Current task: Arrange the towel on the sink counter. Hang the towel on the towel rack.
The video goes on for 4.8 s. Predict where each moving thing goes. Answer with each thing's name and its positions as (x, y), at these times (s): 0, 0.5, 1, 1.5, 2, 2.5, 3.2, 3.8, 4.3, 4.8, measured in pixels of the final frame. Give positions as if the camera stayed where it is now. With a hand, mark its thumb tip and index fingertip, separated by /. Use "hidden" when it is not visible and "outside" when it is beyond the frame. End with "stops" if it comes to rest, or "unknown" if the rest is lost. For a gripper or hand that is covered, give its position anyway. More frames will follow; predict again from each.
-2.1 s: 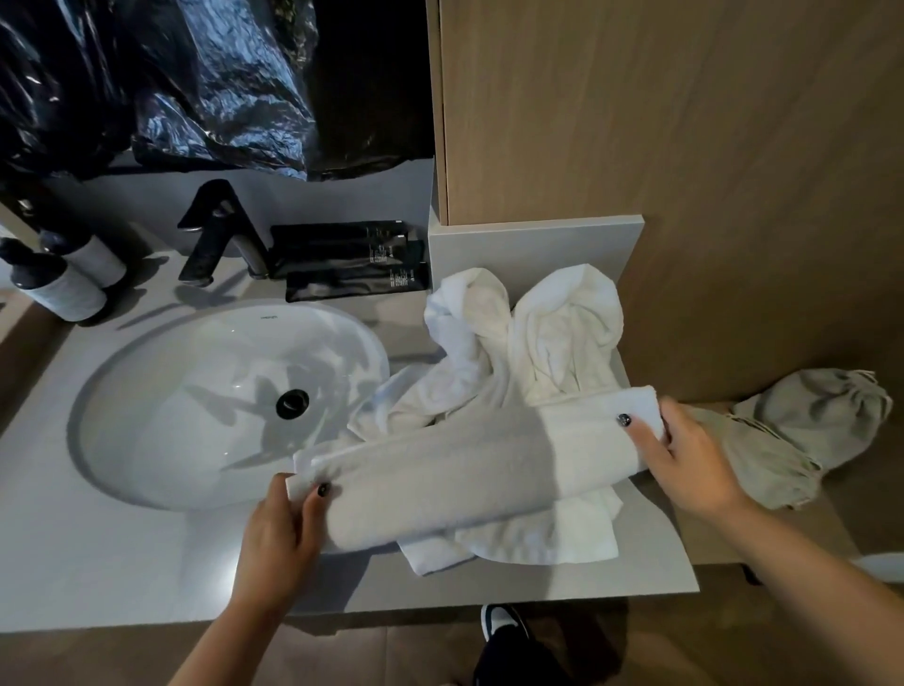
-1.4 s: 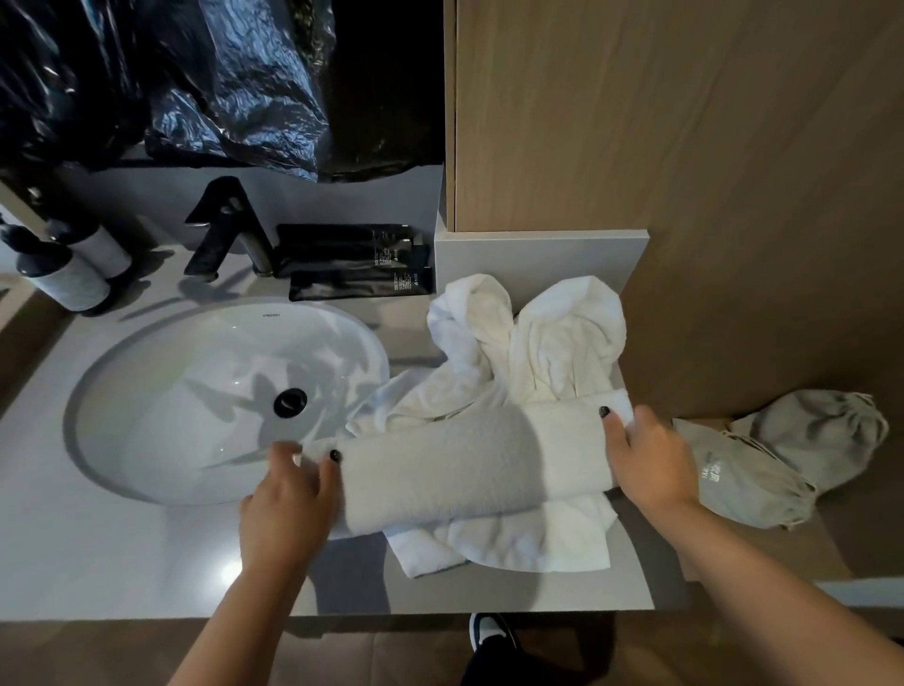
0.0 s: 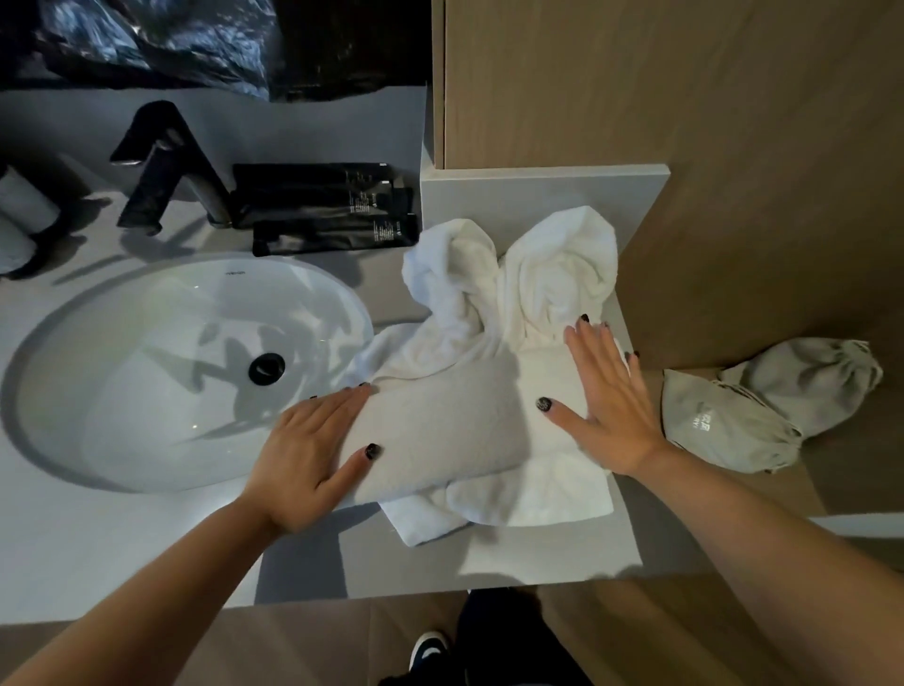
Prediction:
white hand towel: (459, 421) (482, 411) (478, 429) (490, 546) outside hidden hidden hidden hidden hidden
left hand: (371, 446)/(369, 389) (500, 389)/(481, 356) (495, 408)/(449, 401) (522, 539)/(465, 510) outside unknown
right hand: (545, 397)/(570, 325) (580, 431)/(617, 401) (550, 427)/(554, 441) (624, 461)/(628, 423) outside unknown

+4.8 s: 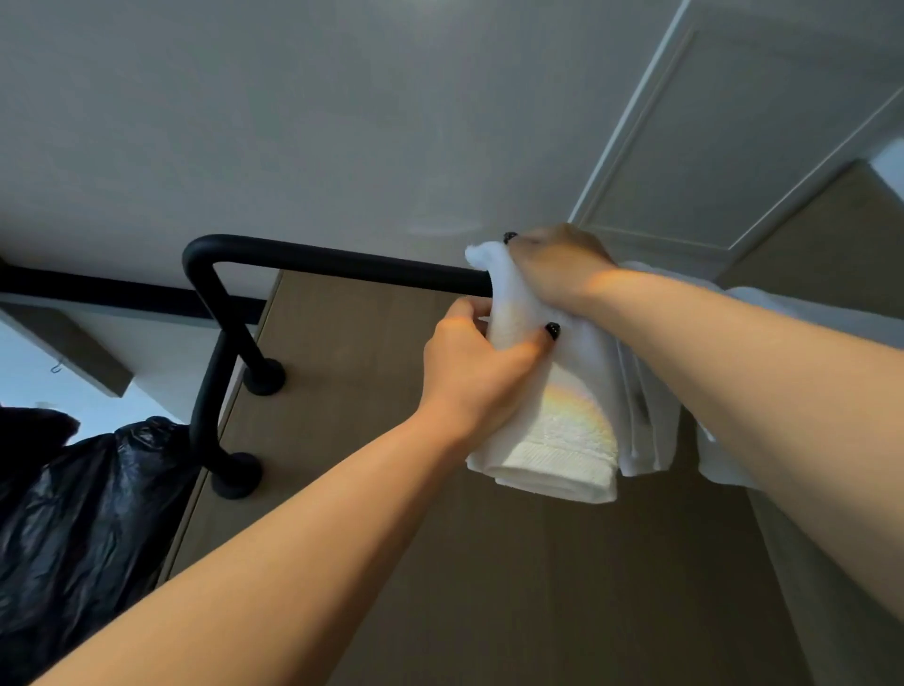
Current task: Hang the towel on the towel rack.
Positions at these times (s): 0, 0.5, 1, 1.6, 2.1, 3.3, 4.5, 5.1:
white hand towel: (551, 375) (546, 366) (560, 351) (545, 354) (526, 345) (546, 364) (543, 351) (543, 351)
left hand: (555, 325)/(512, 308) (490, 328)/(475, 320) (532, 343)/(508, 341) (509, 409)/(525, 383) (483, 293)/(529, 338) (519, 375)/(511, 388) (366, 542)/(335, 479) unknown
right hand: (515, 238)/(516, 270) (487, 230)/(506, 254) (485, 267)/(495, 281) (490, 258)/(480, 266) (550, 343)/(510, 302) (497, 248)/(521, 277) (665, 616)/(602, 394) unknown

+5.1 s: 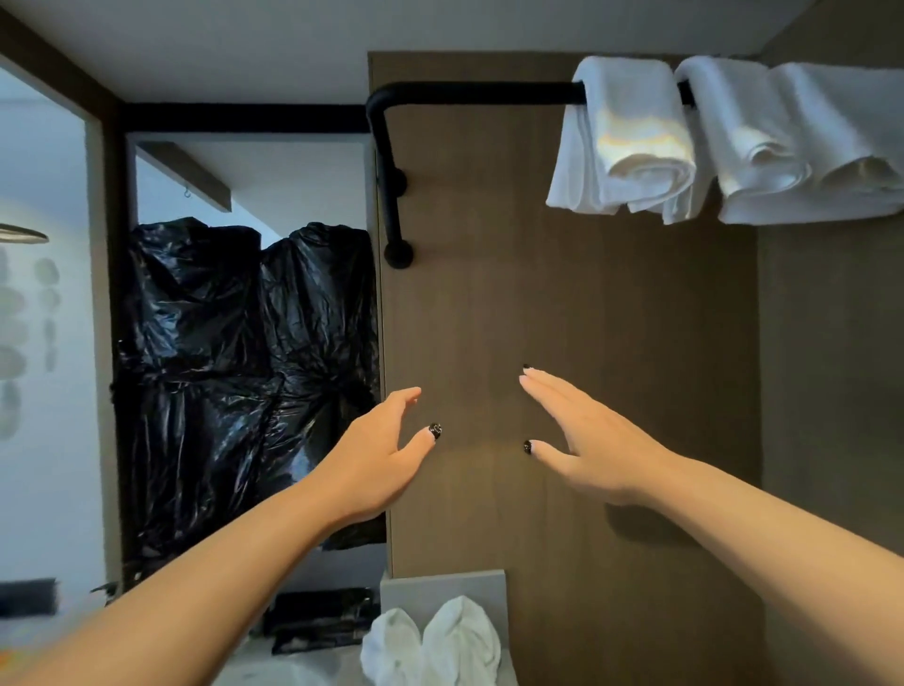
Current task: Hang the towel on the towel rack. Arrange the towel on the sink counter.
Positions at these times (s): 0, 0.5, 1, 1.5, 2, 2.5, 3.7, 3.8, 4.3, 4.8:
white hand towel: (462, 648) (462, 648) (462, 648) (462, 648) (444, 678) (421, 636) (459, 522) (444, 515) (422, 518) (409, 535)
left hand: (433, 426)/(417, 379) (395, 527)/(391, 477) (407, 582)/(398, 545) outside/(419, 660) outside (404, 617)/(409, 609) (423, 513)/(428, 517) (416, 498)/(421, 498) (407, 480)/(414, 476) (381, 485)/(394, 470)
right hand: (527, 438)/(519, 370) (464, 563)/(461, 491) (468, 607)/(468, 556) outside/(455, 663) outside (435, 618)/(428, 629) (456, 440)/(459, 438) (456, 454)/(457, 437) (437, 511)/(436, 498) (418, 571)/(394, 508)

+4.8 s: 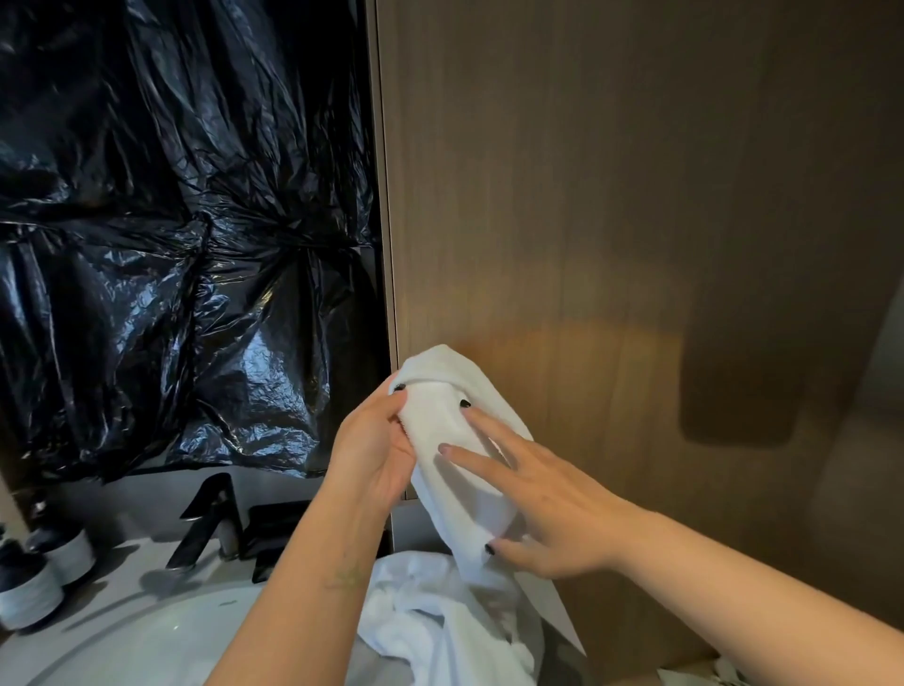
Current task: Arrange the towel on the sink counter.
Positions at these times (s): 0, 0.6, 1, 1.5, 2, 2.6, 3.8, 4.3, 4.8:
white hand towel: (466, 481) (461, 522) (470, 464) (567, 491) (704, 507) outside outside outside outside
left hand: (403, 396)/(425, 372) (441, 451)/(415, 398) (453, 436)/(411, 376) (485, 370)/(495, 362) (577, 500)/(579, 495) (709, 640)/(757, 631) outside outside outside
right hand: (485, 535)/(444, 445) (479, 403)/(455, 394) (472, 314)/(449, 297) (552, 338)/(571, 335) (795, 312)/(817, 316) outside outside outside outside

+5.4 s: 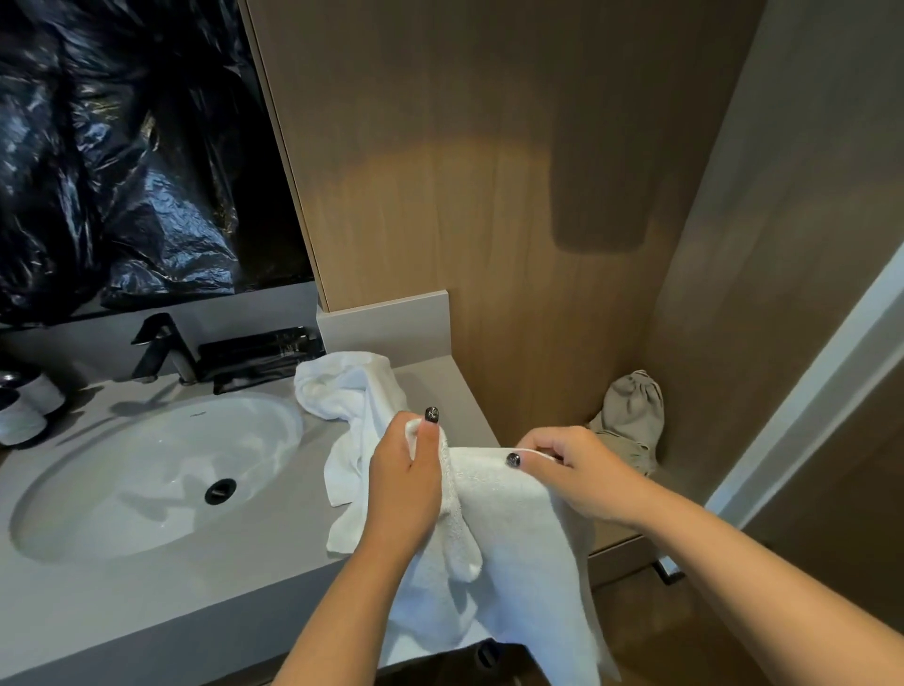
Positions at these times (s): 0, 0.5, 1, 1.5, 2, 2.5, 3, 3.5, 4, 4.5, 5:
white hand towel: (494, 552) (479, 524) (517, 559) (501, 542) (523, 518) (570, 562) (508, 563) (520, 586) (507, 585) (535, 502) (530, 422)
left hand: (426, 416)/(433, 443) (347, 398)/(365, 405) (487, 453)/(496, 474) (427, 437)/(436, 459) (422, 408)/(424, 420) (524, 409)/(522, 402) (516, 411)/(542, 421) (510, 444)/(522, 410) (528, 450)/(515, 369) (527, 396)/(500, 388) (449, 387)/(445, 415)
right hand: (510, 453)/(514, 473) (581, 436)/(567, 450) (508, 421)/(504, 435) (595, 449)/(565, 449) (679, 450)/(661, 450) (617, 501)/(585, 462) (546, 451)/(537, 452) (518, 420)/(513, 421) (538, 412)/(527, 385) (538, 278)/(538, 285) (523, 110)/(532, 113)

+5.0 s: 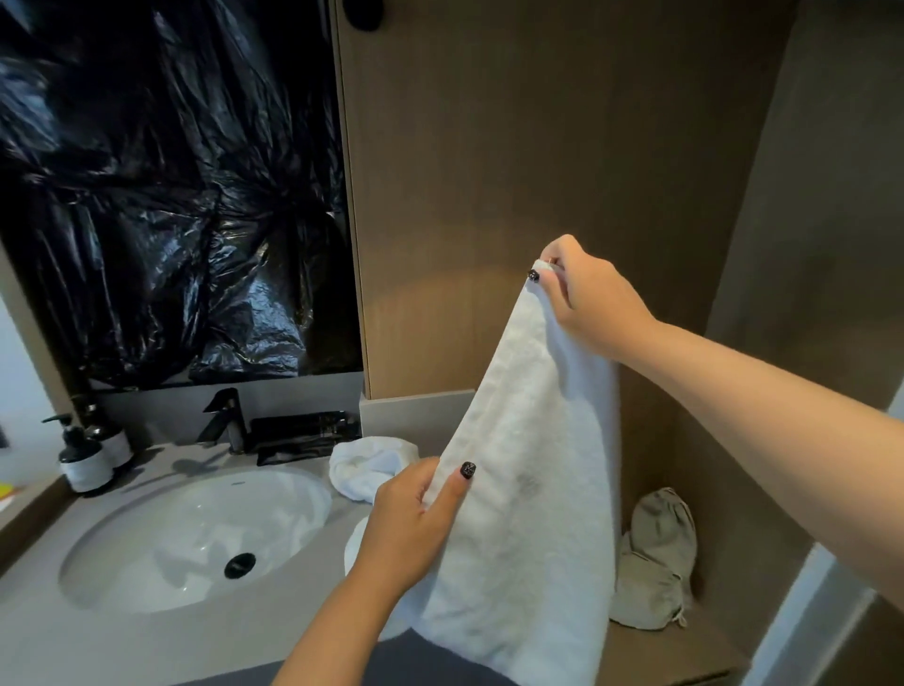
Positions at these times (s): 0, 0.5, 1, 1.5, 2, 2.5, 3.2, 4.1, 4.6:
white hand towel: (534, 502) (483, 510) (487, 503) (482, 552) (481, 561) (468, 538) (482, 510) (525, 493) (536, 509)
left hand: (469, 463)/(464, 491) (383, 517)/(354, 553) (367, 533)/(347, 517) (464, 394)/(469, 423) (474, 391)/(470, 424) (406, 349)/(406, 369) (375, 363)/(367, 377) (377, 340)/(382, 344) (357, 369)/(351, 375)
right hand: (537, 267)/(544, 268) (536, 289)/(544, 291) (515, 313)/(520, 318) (476, 388)/(474, 387) (495, 456)/(519, 475) (542, 544)/(571, 563) (650, 424)/(663, 436) (686, 355)/(677, 352) (682, 360)/(668, 368)

